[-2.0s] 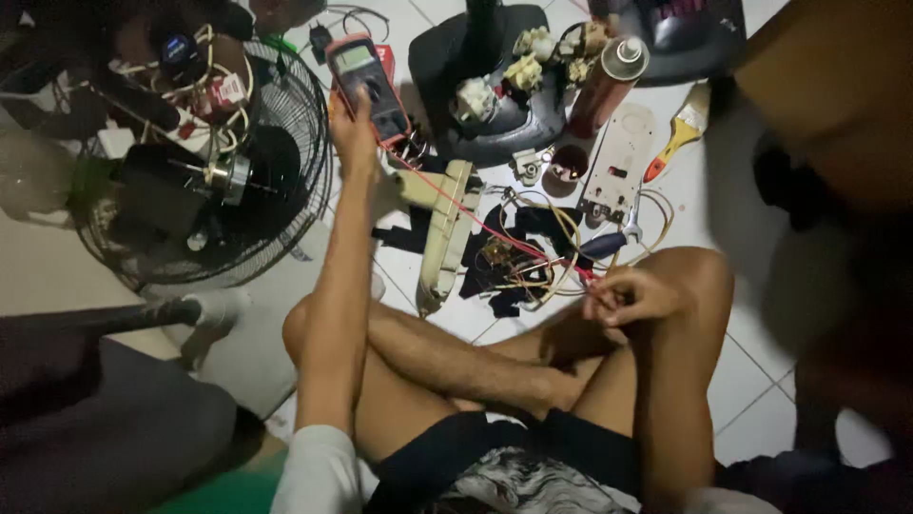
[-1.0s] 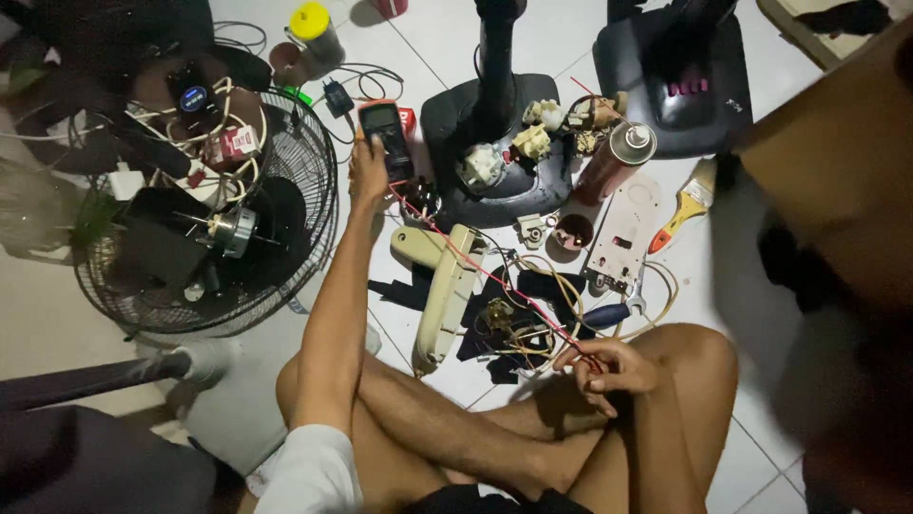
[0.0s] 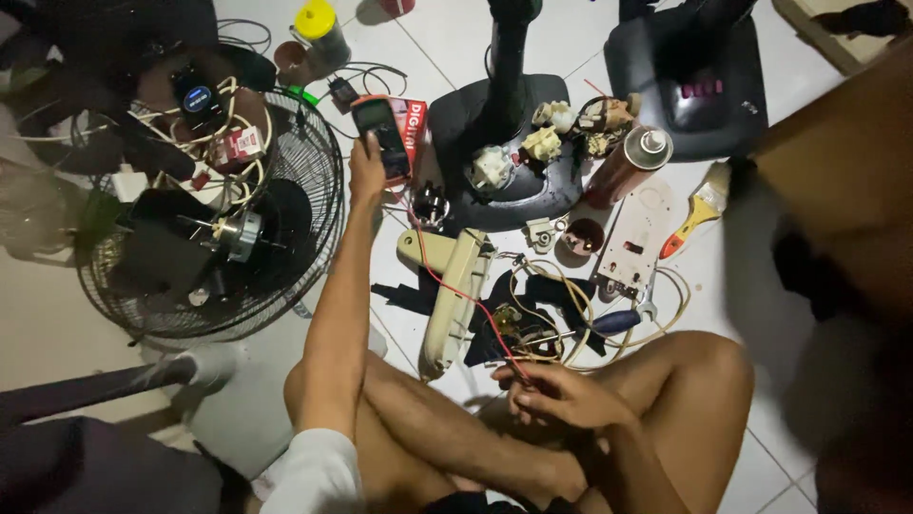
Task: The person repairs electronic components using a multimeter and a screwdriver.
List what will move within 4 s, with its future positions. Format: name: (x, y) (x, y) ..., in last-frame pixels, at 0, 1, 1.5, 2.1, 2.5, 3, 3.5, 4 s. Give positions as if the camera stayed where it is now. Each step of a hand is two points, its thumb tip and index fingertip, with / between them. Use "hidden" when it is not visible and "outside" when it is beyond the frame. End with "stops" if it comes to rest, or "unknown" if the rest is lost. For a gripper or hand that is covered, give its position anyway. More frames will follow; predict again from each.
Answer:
red multimeter test probe: (522, 376) (529, 375) (524, 331) (522, 379) (522, 352) (536, 369) (518, 356) (515, 363)
black multimeter test probe: hidden hidden hidden (543, 381) (609, 337) (567, 379) (532, 373) (520, 373)
left hand: (370, 134)/(371, 145) (363, 131)/(347, 131) (525, 416)/(497, 351) (512, 355)/(523, 350) (523, 363)/(531, 355) (503, 363)/(536, 348) (479, 333)/(508, 329) (475, 336)/(507, 322)
right hand: (518, 399)/(493, 377) (532, 391)/(511, 388) (507, 326)/(485, 315) (539, 397)/(528, 377) (628, 342)/(611, 329) (552, 384)/(548, 369) (518, 384)/(518, 346) (532, 374)/(534, 366)

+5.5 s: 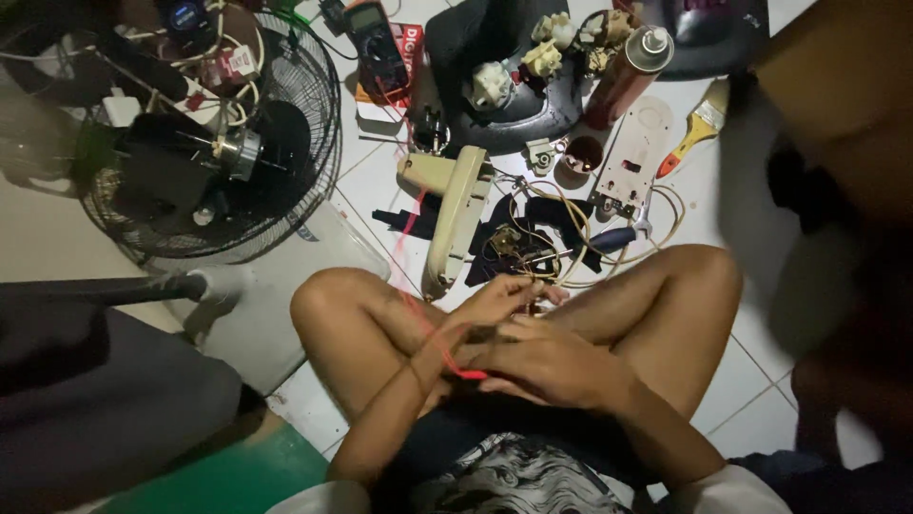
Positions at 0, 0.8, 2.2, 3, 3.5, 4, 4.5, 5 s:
red multimeter test probe: (472, 374) (511, 289) (485, 234) (494, 240) stops
black multimeter test probe: (534, 298) (522, 298) (549, 222) (555, 219) (555, 221) (548, 227) stops
left hand: (549, 282)/(559, 303) (514, 315)/(530, 270) (483, 236)/(484, 227) (482, 238)/(490, 234) stops
right hand: (468, 382)/(455, 361) (525, 297)/(520, 287) (532, 219)/(525, 216) (525, 216)/(524, 215) (533, 219)/(534, 218) (529, 231)/(531, 228) stops

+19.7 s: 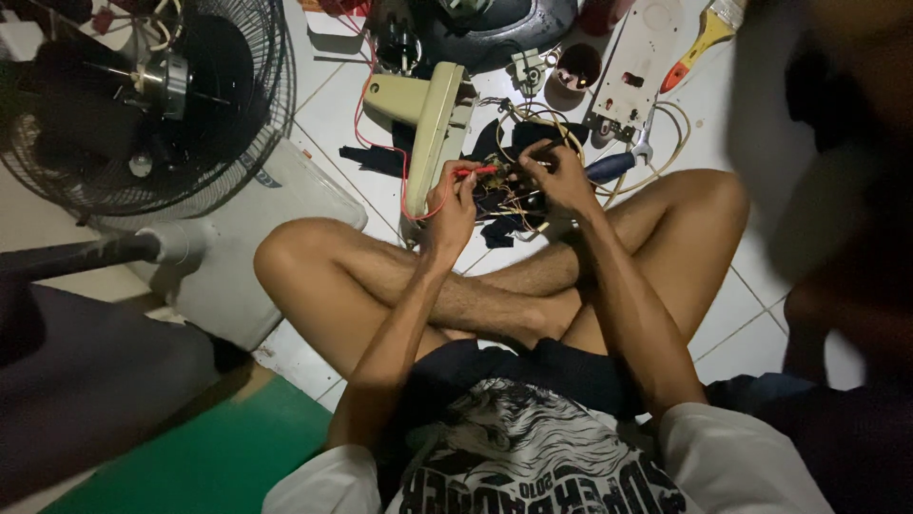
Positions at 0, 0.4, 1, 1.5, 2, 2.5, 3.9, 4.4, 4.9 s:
black multimeter test probe: (539, 153) (538, 152) (538, 153) (541, 159) (521, 173) stops
right hand: (521, 160)/(520, 156) (523, 161)/(524, 158) (524, 161)/(524, 158) (520, 162)/(523, 157) (504, 183)/(502, 170) stops

